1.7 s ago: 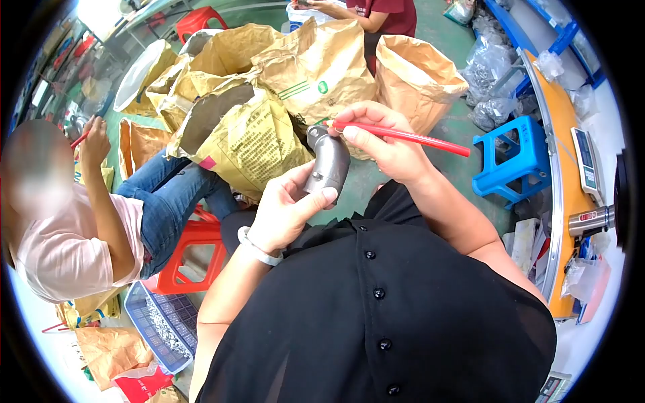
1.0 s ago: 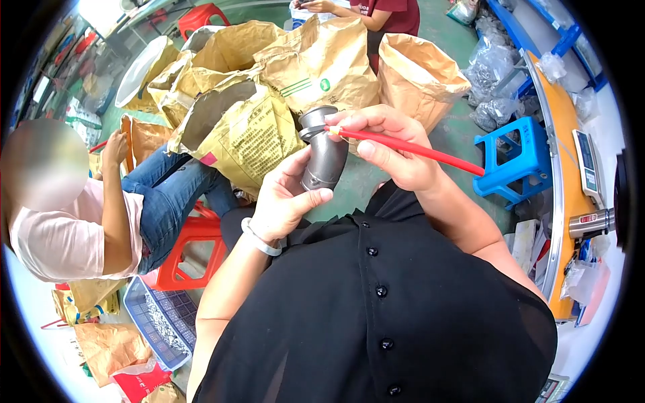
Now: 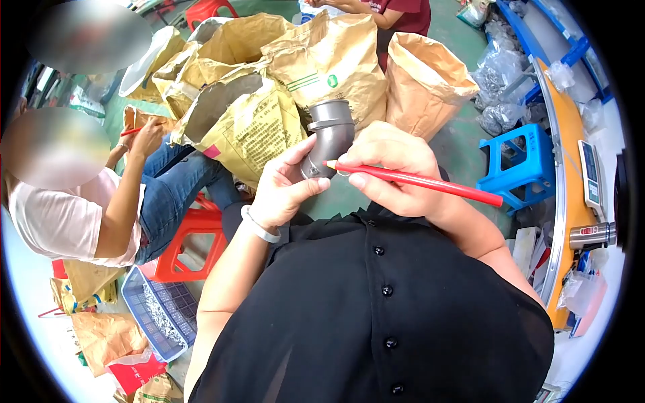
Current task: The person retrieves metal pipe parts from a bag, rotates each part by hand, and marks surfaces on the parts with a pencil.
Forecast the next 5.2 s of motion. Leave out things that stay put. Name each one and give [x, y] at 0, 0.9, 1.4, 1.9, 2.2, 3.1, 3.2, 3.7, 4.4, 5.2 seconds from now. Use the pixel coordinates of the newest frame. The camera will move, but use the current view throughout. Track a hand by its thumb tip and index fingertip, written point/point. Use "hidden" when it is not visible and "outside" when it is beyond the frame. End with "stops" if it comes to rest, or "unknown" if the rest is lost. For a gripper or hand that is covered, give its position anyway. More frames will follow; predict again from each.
metal elbow pipe with flange: [332, 141] [327, 134] [322, 131] [318, 130] [321, 131] [357, 139] [359, 139] [355, 137] [337, 141] [328, 141]
red pencil: [415, 180] [403, 188] [407, 183] [454, 140] [450, 146] [428, 127] [430, 128] [438, 135] [425, 156] [410, 168]
left hand: [326, 185]/[319, 137] [332, 180]/[313, 131] [328, 180]/[307, 131] [324, 182]/[306, 126] [327, 183]/[309, 127] [339, 183]/[303, 129] [349, 190]/[321, 145] [342, 183]/[317, 133] [329, 164]/[311, 140] [317, 160]/[300, 135]
right hand: [359, 176]/[352, 160] [338, 173]/[352, 169] [343, 175]/[348, 169] [421, 117]/[396, 102] [402, 113]/[383, 89] [394, 110]/[372, 89] [401, 118]/[374, 87] [403, 148]/[380, 85] [380, 162]/[369, 100] [366, 163]/[360, 109]

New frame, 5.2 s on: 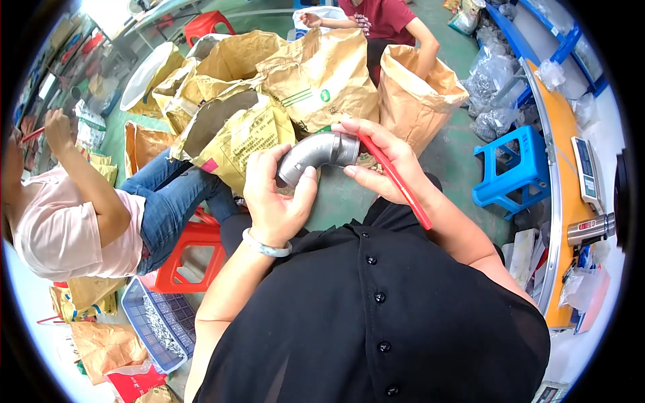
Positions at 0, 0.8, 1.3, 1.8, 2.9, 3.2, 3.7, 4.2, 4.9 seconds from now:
metal elbow pipe with flange: [314, 152] [328, 174] [327, 179] [335, 174] [333, 170] [333, 169] [333, 162] [338, 154] [346, 157]
red pencil: [393, 174] [396, 162] [392, 168] [399, 150] [398, 141] [399, 140] [388, 126] [384, 109] [386, 121]
left hand: [305, 170]/[289, 148] [313, 172]/[329, 172] [319, 175]/[334, 183] [325, 188]/[334, 172] [341, 208]/[319, 157] [341, 209]/[316, 157] [348, 209]/[327, 154] [345, 202]/[323, 143] [353, 202]/[327, 146]
right hand: [351, 172]/[343, 122] [358, 169]/[338, 126] [354, 178]/[331, 135] [367, 167]/[342, 123] [366, 152]/[340, 115] [365, 154]/[339, 114] [366, 144]/[332, 104] [372, 131]/[331, 91] [366, 124]/[330, 104]

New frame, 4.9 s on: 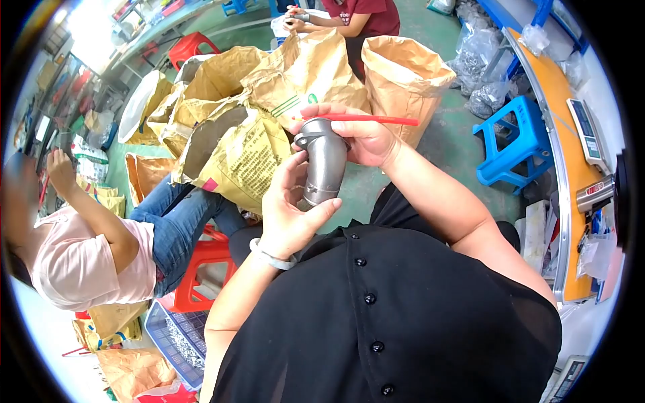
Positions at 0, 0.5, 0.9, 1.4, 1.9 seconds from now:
metal elbow pipe with flange: [324, 161] [325, 163] [324, 161] [321, 147] [326, 125]
red pencil: [358, 118] [360, 124] [360, 126] [371, 117] [388, 96]
left hand: [338, 204]/[305, 153] [335, 199]/[308, 154] [332, 194]/[310, 156] [313, 185]/[305, 142] [282, 140]/[309, 131]
right hand: [337, 126]/[302, 112] [335, 128]/[306, 119] [335, 131]/[305, 122] [335, 117]/[313, 102] [352, 94]/[324, 69]

